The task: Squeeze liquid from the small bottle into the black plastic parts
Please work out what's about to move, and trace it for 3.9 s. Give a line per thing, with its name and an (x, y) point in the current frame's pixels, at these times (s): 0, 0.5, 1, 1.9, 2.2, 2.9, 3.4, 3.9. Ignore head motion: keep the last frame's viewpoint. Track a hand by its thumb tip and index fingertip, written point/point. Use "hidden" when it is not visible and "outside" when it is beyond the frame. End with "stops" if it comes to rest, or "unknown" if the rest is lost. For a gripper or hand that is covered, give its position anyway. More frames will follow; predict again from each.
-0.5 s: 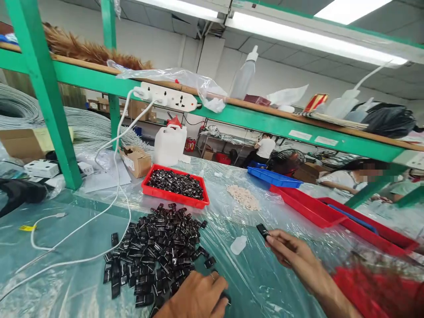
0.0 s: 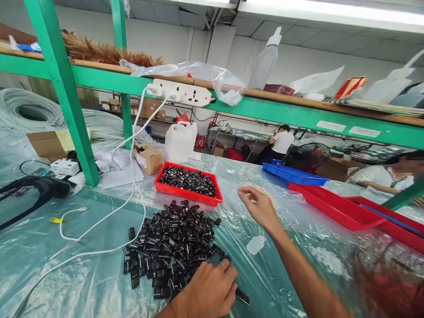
small translucent squeeze bottle: (256, 245) (256, 245) (254, 242) (243, 256) (245, 256) (250, 260) (257, 264) (260, 265)
black plastic part: hidden hidden hidden (220, 244) (220, 245) (224, 248) (226, 252) (228, 255)
left hand: (235, 283)/(233, 279) (226, 265)/(235, 256) (222, 268)/(231, 260) (220, 242)/(221, 244) (223, 248)/(220, 241) (224, 250)/(228, 247) (229, 255)/(232, 249) (229, 257)/(233, 254)
right hand: (238, 191)/(240, 193) (272, 238)/(273, 235) (252, 246)/(250, 241) (244, 264)/(240, 250) (247, 263)/(242, 249) (250, 268)/(248, 251) (256, 271)/(258, 256) (260, 273)/(264, 257)

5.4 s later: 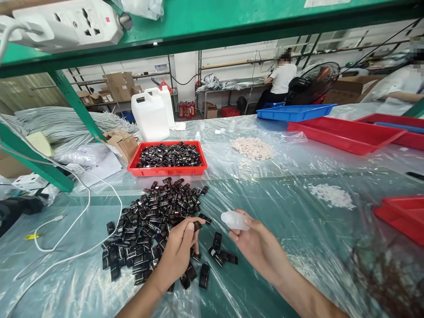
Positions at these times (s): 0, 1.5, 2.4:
small translucent squeeze bottle: (235, 221) (229, 242) (239, 225)
left hand: (193, 224)/(202, 223) (203, 234)/(205, 234) (202, 233)/(203, 234)
right hand: (242, 215)/(237, 215) (233, 248)/(227, 239) (238, 229)/(237, 217)

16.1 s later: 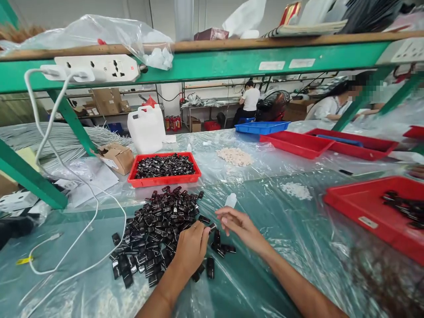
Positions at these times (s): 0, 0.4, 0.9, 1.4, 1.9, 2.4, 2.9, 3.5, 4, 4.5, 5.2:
small translucent squeeze bottle: (231, 201) (231, 201) (231, 201) (231, 201) (233, 201) (225, 223) (228, 222) (233, 225) stops
black plastic part: hidden hidden hidden hidden (214, 240) (201, 223) (208, 223) (210, 223) stops
left hand: (208, 228)/(206, 237) (207, 227)/(206, 240) (216, 240)/(211, 246) (206, 232)/(208, 233) (219, 251)/(226, 249) (204, 224)/(208, 221) (208, 225)/(213, 219) stops
right hand: (220, 218)/(215, 216) (215, 224)/(214, 230) (202, 189)/(205, 193) (239, 185)/(236, 184) (230, 206)/(230, 201) (223, 230)/(214, 217) (229, 228)/(218, 212) (234, 230)/(228, 221) (235, 231)/(228, 219) (241, 231)/(229, 221) (236, 227)/(228, 218)

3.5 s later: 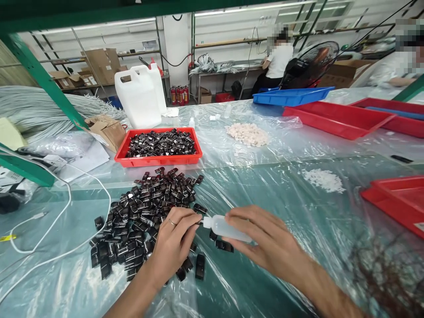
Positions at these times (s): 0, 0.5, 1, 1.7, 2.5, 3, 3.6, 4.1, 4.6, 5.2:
small translucent squeeze bottle: (228, 228) (230, 228) (230, 230) (229, 227) (224, 214) (219, 223) (223, 229) (224, 233) (229, 230) (235, 190)
black plastic part: (199, 222) (199, 225) (201, 226) (199, 225) (193, 221) (187, 226) (192, 227) (194, 226) (194, 226) (184, 216)
left hand: (196, 225)/(202, 219) (195, 227)/(203, 222) (197, 228)/(204, 223) (196, 226)/(202, 221) (188, 225)/(199, 218) (194, 224)/(190, 224) (196, 225)/(196, 228) (196, 225)/(197, 227) (201, 228)/(198, 226) (190, 218)/(185, 214)
right hand: (229, 234)/(222, 221) (231, 235)/(223, 220) (238, 236)/(222, 224) (232, 230)/(222, 219) (227, 219)/(216, 209) (217, 230)/(212, 214) (227, 232)/(216, 223) (229, 239)/(213, 231) (229, 232)/(222, 222) (233, 190)/(236, 184)

